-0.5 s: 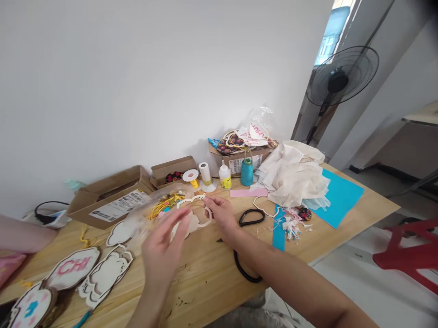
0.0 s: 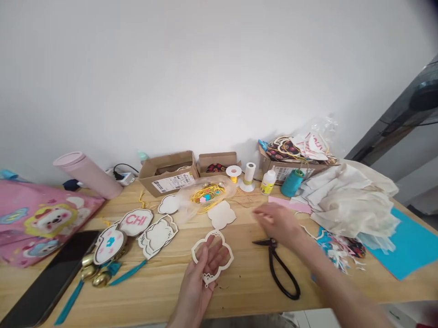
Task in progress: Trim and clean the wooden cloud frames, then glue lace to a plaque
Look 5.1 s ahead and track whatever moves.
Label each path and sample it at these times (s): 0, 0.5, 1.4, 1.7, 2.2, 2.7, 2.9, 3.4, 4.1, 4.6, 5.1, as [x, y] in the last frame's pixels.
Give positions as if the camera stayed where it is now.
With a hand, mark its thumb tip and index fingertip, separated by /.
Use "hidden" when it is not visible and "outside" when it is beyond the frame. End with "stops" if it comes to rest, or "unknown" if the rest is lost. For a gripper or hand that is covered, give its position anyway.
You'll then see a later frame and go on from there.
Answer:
ornate wooden cloud frame: [212, 257] [207, 260] [208, 259] [209, 260] [226, 248] [243, 244] [238, 237] [246, 237] [248, 216] [239, 217] [236, 209]
thin wooden cloud outline: [311, 231] [302, 220] [305, 198] [239, 204] [226, 216] stops
black-handled scissors: [279, 255] [279, 255] [279, 255] [279, 255] [277, 248] [276, 242] [266, 245] [266, 235] [270, 231] [288, 229] [280, 246]
left hand: [211, 246]/[213, 235] [205, 247]/[213, 242] [206, 253]/[211, 239] [207, 256]/[210, 238] [227, 264]/[228, 232] [239, 242]/[246, 225] [230, 232]/[240, 220] [233, 224]/[249, 221] [229, 214]/[248, 214] [233, 210]/[239, 202] [224, 204]/[232, 191]
right hand: [264, 220]/[264, 224] [312, 228]/[307, 231] [316, 210]/[313, 211] [258, 227]/[254, 214] [289, 257]/[281, 233] [266, 243]/[275, 232] [257, 243]/[265, 232] [259, 230]/[259, 216] [260, 229]/[265, 217] [278, 225]/[276, 208] [266, 242]/[271, 227]

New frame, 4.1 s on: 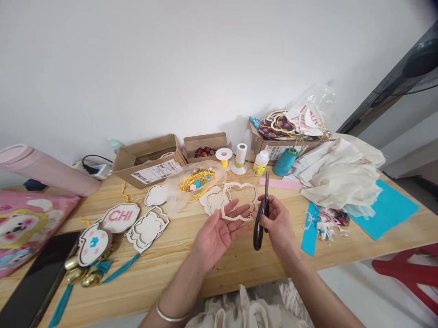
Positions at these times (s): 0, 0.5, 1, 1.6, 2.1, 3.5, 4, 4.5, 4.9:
ornate wooden cloud frame: [239, 202] [230, 203] [226, 196] [218, 200] [219, 202] [215, 203] [215, 204] [216, 204] [208, 203]
black-handled scissors: [263, 214] [280, 210] [273, 227] [255, 230] [256, 226] [255, 222] [257, 223] [257, 222] [260, 210]
left hand: [219, 203]/[240, 200] [223, 198]/[229, 187] [213, 193]/[220, 177] [215, 200]/[224, 190] [218, 202]/[226, 194] [222, 202]/[226, 195] [223, 204]/[228, 197] [223, 204]/[228, 197] [213, 201]/[220, 196]
right hand: [253, 213]/[256, 200] [270, 207]/[267, 189] [258, 224]/[263, 210] [248, 227]/[248, 210] [252, 222]/[248, 210] [253, 218]/[247, 208] [253, 219]/[248, 208] [253, 218]/[248, 206] [256, 209]/[255, 197]

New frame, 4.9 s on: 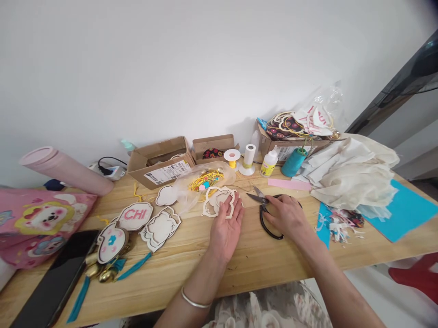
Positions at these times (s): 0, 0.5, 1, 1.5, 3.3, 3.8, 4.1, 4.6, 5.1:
ornate wooden cloud frame: [219, 202] [223, 202] [223, 202] [222, 202] [218, 206] [230, 197] [233, 189] [228, 193] [226, 195]
left hand: [223, 201]/[231, 195] [232, 205]/[239, 207] [232, 206]/[235, 221] [235, 206]/[229, 222] [229, 209]/[239, 212] [235, 219]/[236, 209] [223, 201]/[230, 198] [217, 197]/[222, 206] [211, 196]/[219, 207]
right hand: [266, 209]/[265, 197] [236, 207]/[235, 214] [239, 211]/[238, 214] [234, 214]/[235, 215] unknown

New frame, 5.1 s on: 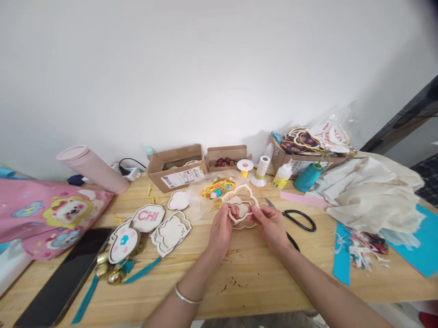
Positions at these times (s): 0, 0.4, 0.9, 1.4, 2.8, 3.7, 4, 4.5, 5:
ornate wooden cloud frame: [242, 204] [247, 217] [250, 215] [249, 216] [251, 216] [254, 212] [253, 213] [251, 215] [252, 211]
left hand: [226, 203]/[234, 215] [233, 211]/[234, 226] [238, 208]/[237, 220] [237, 209]/[231, 215] [241, 209]/[234, 219] [238, 202]/[247, 217] [239, 202]/[244, 219] [239, 211]/[236, 220] [238, 203]/[242, 205]
right hand: [252, 207]/[250, 209] [250, 208]/[244, 204] [246, 201]/[241, 199] [244, 205]/[239, 202] [247, 207]/[241, 203] [255, 199]/[250, 196] [256, 199]/[249, 195] [249, 206]/[243, 202] [255, 201]/[250, 196]

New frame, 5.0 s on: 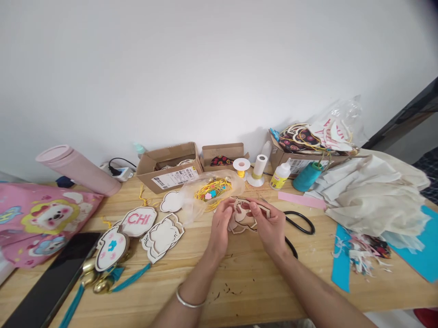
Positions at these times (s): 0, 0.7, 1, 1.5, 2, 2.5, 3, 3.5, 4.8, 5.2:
ornate wooden cloud frame: [247, 215] [247, 215] [256, 209] [266, 205] [253, 213] [250, 218] [249, 218] [257, 214] [256, 215] [253, 217]
left hand: [232, 207]/[236, 209] [235, 207]/[228, 219] [238, 216]/[235, 226] [244, 223]/[234, 239] [235, 208]/[242, 205] [238, 212]/[239, 220] [239, 216]/[239, 222] [241, 210]/[250, 217] [240, 210]/[247, 219] [236, 211]/[245, 221]
right hand: [250, 204]/[245, 199] [242, 215]/[235, 207] [254, 201]/[250, 196] [271, 189]/[266, 186] [259, 196]/[253, 195] [250, 206]/[245, 202] [250, 208]/[245, 203] [259, 199]/[251, 197] [257, 198]/[250, 196] [254, 202]/[248, 199]

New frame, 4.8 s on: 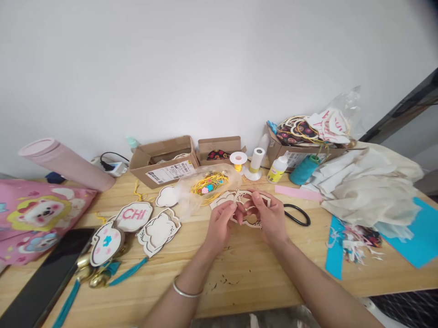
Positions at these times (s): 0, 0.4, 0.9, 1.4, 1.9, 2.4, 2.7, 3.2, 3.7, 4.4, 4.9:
ornate wooden cloud frame: [251, 209] [249, 210] [251, 209] [251, 208] [250, 209] [254, 206] [265, 199] [260, 202] [255, 208] [251, 208] [255, 207]
left hand: [236, 203]/[243, 212] [232, 205]/[240, 214] [233, 202]/[243, 216] [236, 208]/[243, 210] [235, 212]/[240, 208] [235, 204]/[235, 214] [239, 217]/[236, 227] [240, 204]/[246, 201] [238, 206]/[243, 212] [236, 213]/[239, 214] [239, 205]/[246, 209]
right hand: [253, 191]/[246, 190] [250, 196]/[244, 192] [253, 193]/[247, 190] [250, 199]/[245, 194] [252, 199]/[248, 194] [252, 201]/[248, 194] [267, 189]/[262, 184] [266, 186]/[260, 183] [256, 201]/[251, 194] [258, 199]/[251, 193] [260, 198]/[254, 193]

